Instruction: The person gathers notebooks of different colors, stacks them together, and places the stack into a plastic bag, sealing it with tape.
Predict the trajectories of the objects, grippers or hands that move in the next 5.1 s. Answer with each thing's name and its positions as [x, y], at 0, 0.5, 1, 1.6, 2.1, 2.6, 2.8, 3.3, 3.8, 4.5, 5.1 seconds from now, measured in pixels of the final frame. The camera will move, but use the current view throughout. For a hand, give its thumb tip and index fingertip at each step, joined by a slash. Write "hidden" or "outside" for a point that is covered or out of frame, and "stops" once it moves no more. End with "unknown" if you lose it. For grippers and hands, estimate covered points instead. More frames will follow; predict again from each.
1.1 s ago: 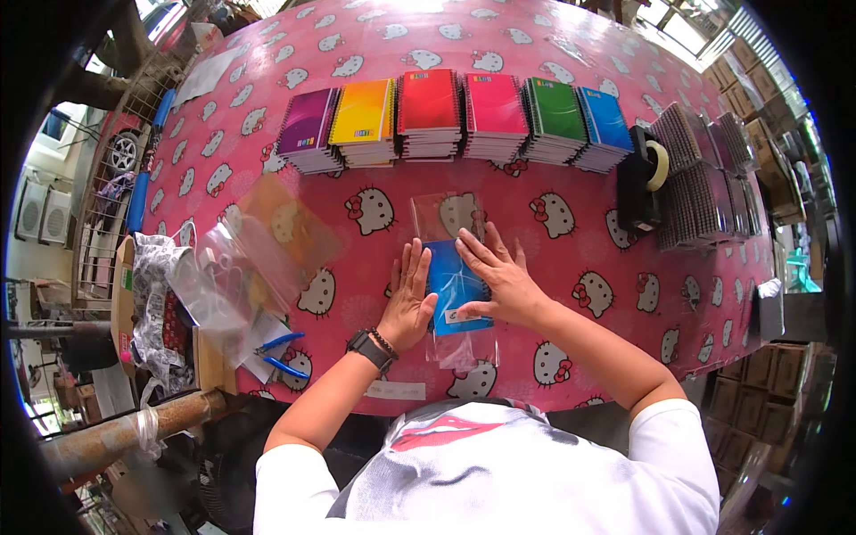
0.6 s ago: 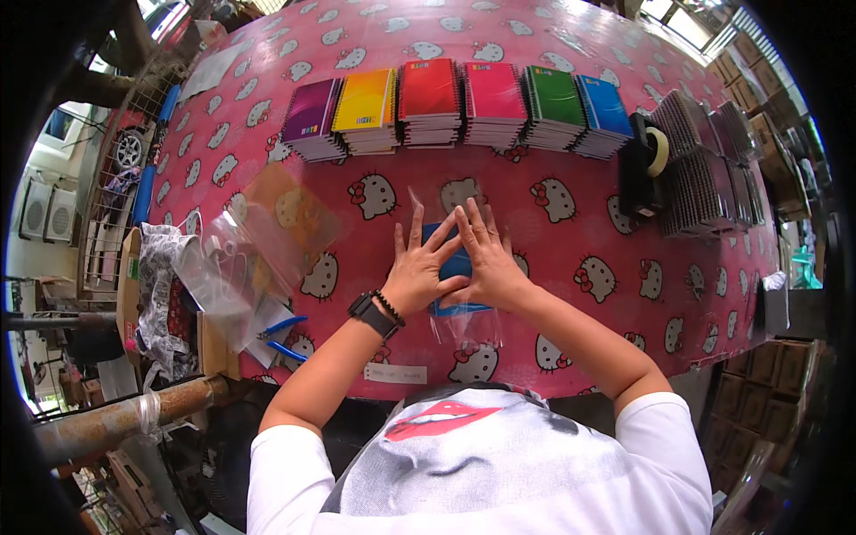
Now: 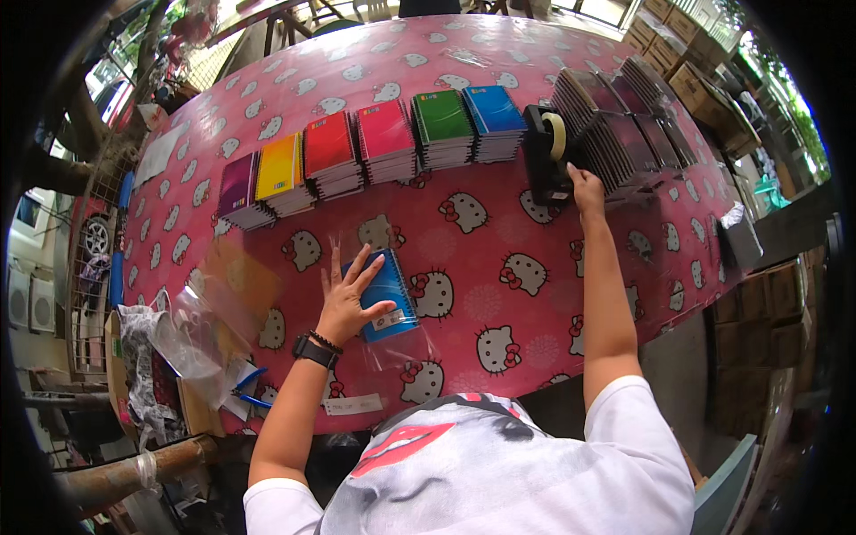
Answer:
stack of spiral notebooks in clear plastic wrap: [381, 294] [379, 294] [381, 295] [377, 293] [395, 279] [407, 300] [409, 302] [407, 302] [416, 298] [411, 303] [407, 299]
left hand: [397, 310]/[383, 258] [393, 309]/[377, 258] [397, 312]/[363, 245] [342, 300]/[313, 276] [413, 312]/[365, 272] [427, 332]/[373, 284] [403, 343]/[363, 303] [392, 362]/[406, 316] [396, 355]/[419, 312] [396, 359]/[416, 313] [387, 348]/[382, 293]
right hand: [569, 168]/[572, 169] [564, 203]/[562, 204] [394, 263]/[398, 266] [427, 289]/[421, 272] [417, 311]/[410, 252] [424, 331]/[425, 248] [463, 319]/[445, 268] [468, 329]/[418, 329] [571, 167]/[573, 162] [471, 215]/[470, 224] [434, 298]/[459, 270]

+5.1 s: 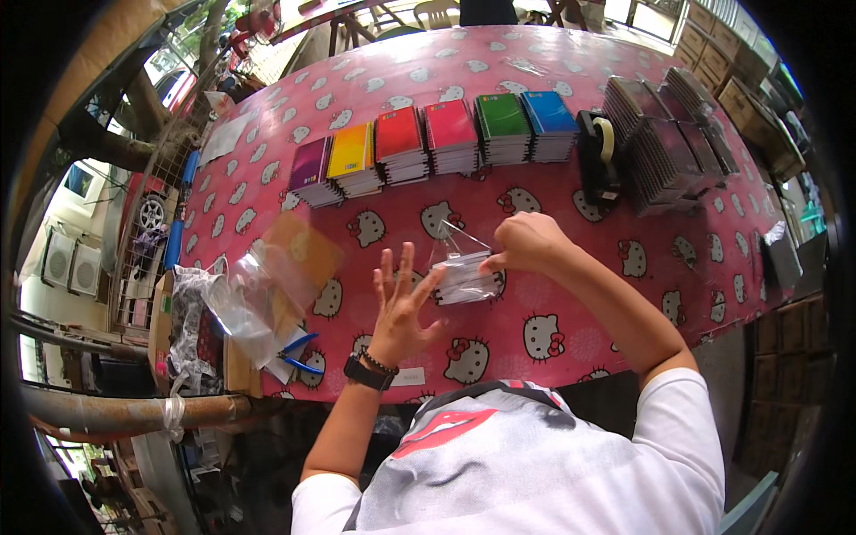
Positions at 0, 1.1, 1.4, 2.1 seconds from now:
left hand: [439, 322]/[442, 266] [458, 295]/[454, 275] [432, 272]/[399, 245] [482, 319]/[474, 273]
right hand: [490, 277]/[514, 255] [470, 309]/[472, 279] [456, 267]/[462, 254] [613, 169]/[619, 175]

